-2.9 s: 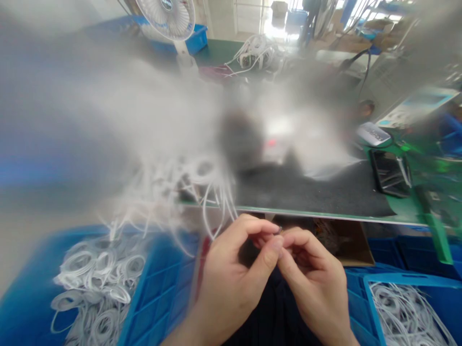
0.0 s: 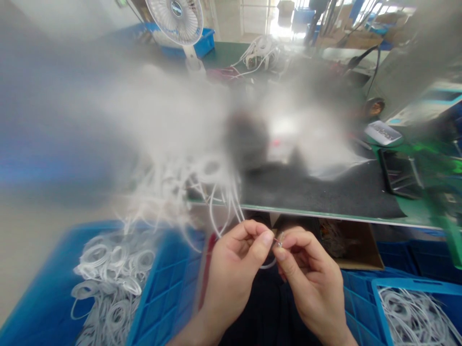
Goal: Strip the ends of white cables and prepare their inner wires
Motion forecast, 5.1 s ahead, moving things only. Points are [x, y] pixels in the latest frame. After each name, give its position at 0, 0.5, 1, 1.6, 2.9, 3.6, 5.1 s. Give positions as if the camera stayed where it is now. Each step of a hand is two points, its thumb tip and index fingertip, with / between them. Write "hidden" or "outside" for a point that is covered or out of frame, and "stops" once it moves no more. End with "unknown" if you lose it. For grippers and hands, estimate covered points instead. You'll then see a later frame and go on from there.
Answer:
white cable with stripped end: [273, 261] [272, 263] [261, 262] [276, 245] [282, 252] [280, 253] [268, 256]
left hand: [269, 232]/[268, 240] [267, 232]/[268, 242] [281, 253]/[284, 243] [276, 249]/[280, 245] [282, 251]/[284, 253] [282, 254]/[282, 257] [282, 255]/[284, 254]
right hand: [277, 247]/[281, 253] [275, 247]/[280, 251] [279, 250]/[284, 254] [296, 247]/[295, 242] [295, 257]/[290, 251] [291, 259]/[293, 261] [298, 260]/[297, 257]

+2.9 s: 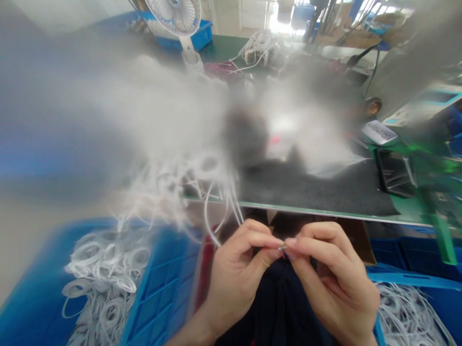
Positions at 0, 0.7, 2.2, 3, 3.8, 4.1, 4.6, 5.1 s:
white cable with stripped end: [280, 249] [279, 250] [266, 252] [266, 251] [275, 246] [263, 251] [257, 250] [257, 249]
right hand: [293, 253]/[289, 248] [289, 256]/[292, 258] [296, 256]/[296, 253] [292, 258]/[291, 254] [294, 258]/[287, 253] [297, 272]/[274, 261] [295, 246]/[278, 244] [290, 242]/[280, 233]

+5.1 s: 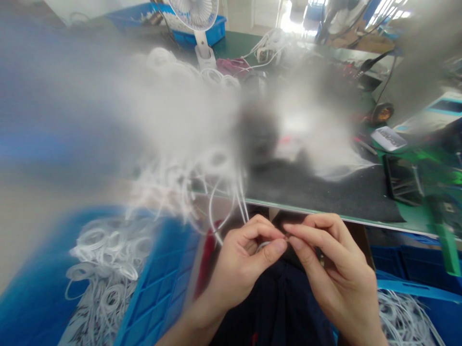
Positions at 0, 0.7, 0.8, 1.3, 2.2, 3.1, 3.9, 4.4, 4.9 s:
left hand: [285, 244]/[286, 246] [286, 243]/[286, 242] [287, 244]/[288, 243] [282, 239]/[286, 237] [279, 242]/[285, 242] [275, 235]/[280, 241] [274, 234]/[279, 242] [273, 234]/[277, 243] [274, 237]/[276, 248]
right hand: [298, 240]/[289, 231] [295, 247]/[295, 240] [297, 245]/[296, 240] [304, 244]/[296, 243] [299, 238]/[296, 232] [289, 246]/[291, 249] [286, 241]/[284, 248] [281, 240]/[280, 251] [285, 246]/[284, 254]

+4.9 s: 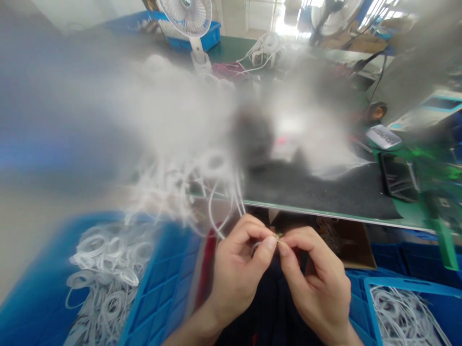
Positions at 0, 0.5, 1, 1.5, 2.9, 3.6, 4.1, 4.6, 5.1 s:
white cable with stripped end: [257, 245] [263, 242] [267, 244] [273, 243] [258, 241] [257, 239] [260, 239] [265, 239] [265, 239]
left hand: [271, 238]/[273, 248] [276, 241]/[280, 247] [277, 243]/[281, 247] [280, 243]/[286, 246] [275, 238]/[278, 244] [270, 232]/[272, 243] [278, 237]/[279, 244] [283, 239]/[285, 246] [281, 239]/[283, 246]
right hand: [283, 246]/[282, 254] [289, 239]/[290, 248] [286, 237]/[285, 245] [293, 240]/[293, 249] [282, 237]/[283, 243] [280, 243]/[280, 250] [288, 241]/[289, 249] [292, 239]/[293, 246] [291, 239]/[293, 248]

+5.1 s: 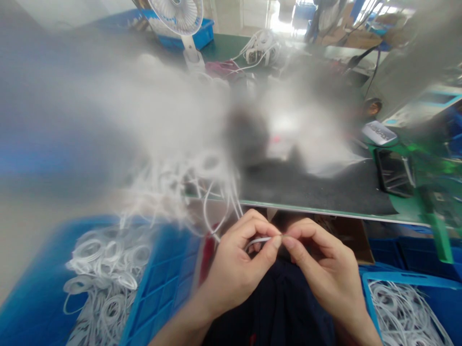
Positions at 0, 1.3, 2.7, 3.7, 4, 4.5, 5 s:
white cable with stripped end: [261, 239] [265, 239] [279, 228] [325, 208] [338, 210] [358, 199] [363, 199]
green-handled crimping pliers: [440, 219] [440, 219] [440, 219] [440, 219] [440, 219] [440, 219] [461, 228]
left hand: [277, 238]/[279, 245] [279, 239]/[282, 244] [298, 227]/[298, 235] [347, 211]/[345, 218] [358, 215]/[357, 220] [378, 204]/[377, 209] [383, 203]/[380, 208]
right hand: [287, 239]/[289, 247] [290, 236]/[292, 247] [307, 225]/[309, 237] [357, 209]/[353, 220] [370, 212]/[364, 221] [409, 231]/outside [430, 232]/[446, 235]

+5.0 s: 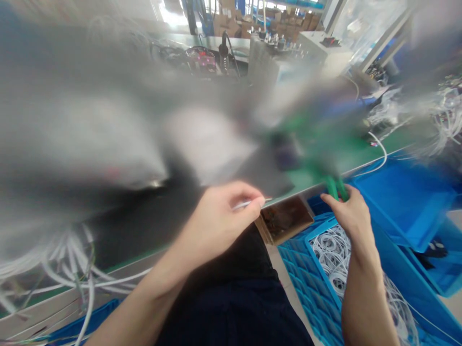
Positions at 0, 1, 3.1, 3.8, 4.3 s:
white cable with stripped end: [245, 204] [253, 211] [207, 232] [161, 265] [150, 279]
green-handled crimping pliers: [335, 183] [282, 215] hidden [309, 183] [309, 183]
left hand: [261, 201]/[264, 206] [271, 209]/[273, 214] [230, 222]/[232, 230] [170, 258]/[174, 270] [165, 265]/[171, 276]
right hand: [323, 194]/[335, 188] [270, 238]/[270, 230] unknown

